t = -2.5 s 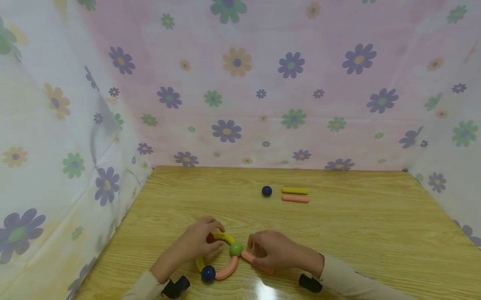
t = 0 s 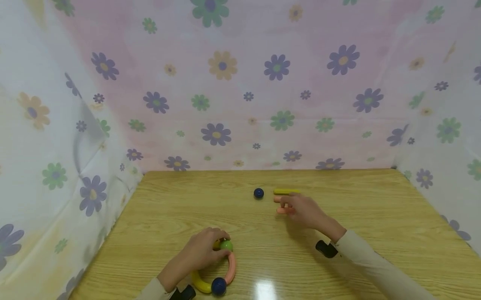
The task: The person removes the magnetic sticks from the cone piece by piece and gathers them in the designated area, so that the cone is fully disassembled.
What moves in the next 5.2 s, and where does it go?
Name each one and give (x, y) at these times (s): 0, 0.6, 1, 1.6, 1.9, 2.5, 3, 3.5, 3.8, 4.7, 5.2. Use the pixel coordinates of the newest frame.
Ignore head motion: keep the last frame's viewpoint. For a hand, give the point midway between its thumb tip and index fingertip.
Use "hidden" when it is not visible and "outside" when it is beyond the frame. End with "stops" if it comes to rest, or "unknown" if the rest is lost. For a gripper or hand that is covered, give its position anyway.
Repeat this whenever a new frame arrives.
curved pink magnetic stick: (232, 268) (231, 268) (232, 268) (238, 258) (241, 247) (245, 248) (248, 250) (252, 248) (254, 246) (274, 248) (281, 256)
dark blue magnetic ball: (219, 287) (219, 285) (220, 286) (237, 280) (252, 262) (259, 264) (261, 267) (263, 268) (265, 267) (276, 270) (269, 270)
curved yellow magnetic stick: (199, 283) (199, 283) (199, 284) (217, 291) (244, 285) (252, 285) (252, 289) (253, 289) (254, 287) (260, 284) (254, 281)
red magnetic ball: hidden hidden hidden (201, 276) (222, 285) (232, 289) (231, 291) (231, 287) (233, 284) (240, 275) hidden
curved yellow magnetic stick: (216, 244) (215, 244) (214, 244) (214, 261) (214, 270) (221, 274) (222, 276) (219, 274) (221, 272) (230, 260) (226, 246)
green magnetic ball: (226, 247) (225, 246) (224, 246) (223, 244) (223, 245) (227, 247) (229, 249) (224, 247) (225, 246) (234, 239) (233, 234)
left hand: (235, 248) (235, 248) (234, 248) (233, 246) (235, 248) (239, 250) (241, 252) (237, 251) (236, 250) (238, 242) (260, 283)
right hand: (285, 214) (286, 207) (289, 207) (272, 217) (251, 240) (241, 247) (245, 249) (251, 247) (253, 244) (272, 255) (284, 260)

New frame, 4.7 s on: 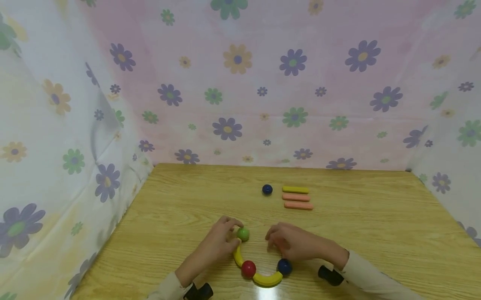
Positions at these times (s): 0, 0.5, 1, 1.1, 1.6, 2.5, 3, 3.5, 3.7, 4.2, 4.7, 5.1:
curved pink magnetic stick: (283, 245) (289, 254) (290, 266) (292, 267) (293, 271) (326, 247) (347, 217) (358, 203) (358, 199) (357, 195) (352, 194) (341, 193)
dark blue magnetic ball: (284, 267) (277, 266) (276, 269) stops
curved yellow magnetic stick: (268, 280) (262, 276) (266, 274) (266, 275) (265, 273) (263, 272) (263, 272) (263, 271) (263, 272) (261, 276) stops
curved yellow magnetic stick: (238, 254) (234, 241) stops
left hand: (247, 237) (268, 278) (283, 273) (284, 274) (284, 272) (281, 271) (281, 271) (281, 271) (281, 271) (280, 276) (277, 276) (276, 275)
right hand: (280, 252) (293, 257) (294, 268) (293, 271) (295, 274) (327, 248) (349, 219) (357, 205) (357, 199) (356, 194) (352, 194) (340, 193)

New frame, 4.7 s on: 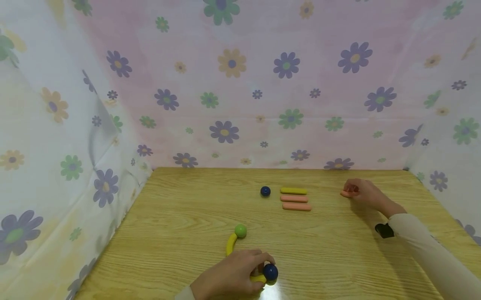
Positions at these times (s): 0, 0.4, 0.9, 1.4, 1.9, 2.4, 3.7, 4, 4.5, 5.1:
curved pink magnetic stick: (349, 194) (339, 193) (328, 193) stops
dark blue magnetic ball: (271, 272) (270, 271) (270, 271) (270, 269) (270, 255) (273, 252) (276, 210) (271, 205) (267, 200) (266, 201)
curved yellow magnetic stick: (257, 278) (257, 278) (257, 277) (253, 278) (257, 272) (263, 272) stops
red magnetic ball: hidden hidden hidden (237, 266) (239, 268) (246, 270) stops
curved yellow magnetic stick: (231, 244) (230, 244) (230, 244) (232, 236) (225, 241) (221, 251) stops
green magnetic ball: (240, 231) (239, 231) (240, 231) (240, 230) (230, 231) (223, 242) stops
left hand: (275, 277) (274, 277) (275, 276) (257, 271) (254, 276) (259, 278) stops
right hand: (349, 194) (338, 193) (328, 193) (320, 203) (283, 251) (274, 259) (278, 214) (272, 207) (267, 203) (265, 204)

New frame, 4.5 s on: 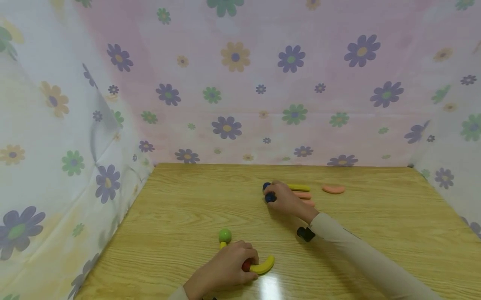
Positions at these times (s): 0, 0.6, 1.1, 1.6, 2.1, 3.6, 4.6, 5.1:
curved yellow magnetic stick: (264, 268) (264, 266) (265, 266) (264, 265) (265, 265) (261, 269) (292, 257) (320, 235)
curved yellow magnetic stick: (222, 246) (223, 246) (223, 246) (223, 246) (223, 246) hidden (241, 265) (242, 266)
left hand: (262, 275) (262, 274) (262, 273) (262, 274) (262, 274) (252, 267) (260, 268) (261, 268)
right hand: (270, 200) (268, 201) (270, 200) (270, 199) (270, 199) (268, 272) (295, 260) (320, 238)

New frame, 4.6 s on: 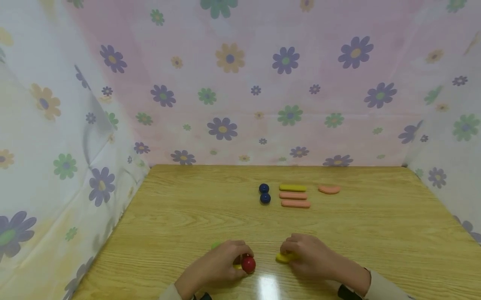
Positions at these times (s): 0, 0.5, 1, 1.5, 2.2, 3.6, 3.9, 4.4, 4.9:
curved yellow magnetic stick: (288, 257) (315, 236) (331, 216) (334, 206) (330, 200) stops
red magnetic ball: (248, 264) (249, 265) (250, 264) (254, 267) (255, 266) (255, 262) (254, 260) (253, 255) (256, 255)
left hand: (256, 269) (257, 269) (258, 269) (261, 272) (263, 271) (251, 267) (242, 270) stops
right hand: (291, 260) (316, 239) (332, 219) (335, 209) (333, 203) (302, 218) (277, 245) (256, 262) (257, 261)

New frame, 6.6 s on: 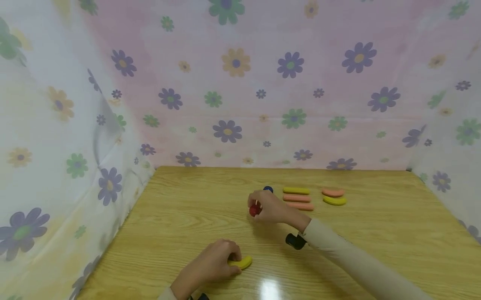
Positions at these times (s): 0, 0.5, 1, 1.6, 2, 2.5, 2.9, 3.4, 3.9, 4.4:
red magnetic ball: (255, 210) (250, 192) stops
curved yellow magnetic stick: (240, 264) (240, 264) (240, 264) (240, 264) (240, 263) (235, 260) (235, 260) (253, 266) (264, 267) (280, 261)
green magnetic ball: hidden hidden hidden hidden hidden hidden (218, 254) (238, 258) (249, 260) (242, 252)
left hand: (245, 271) (245, 271) (245, 271) (245, 270) (245, 270) (239, 266) (229, 262) (250, 265) (259, 267) (252, 256)
right hand: (256, 214) (252, 197) (253, 193) (252, 192) (252, 189) (251, 198) (249, 251) (260, 268) (271, 270) (286, 263)

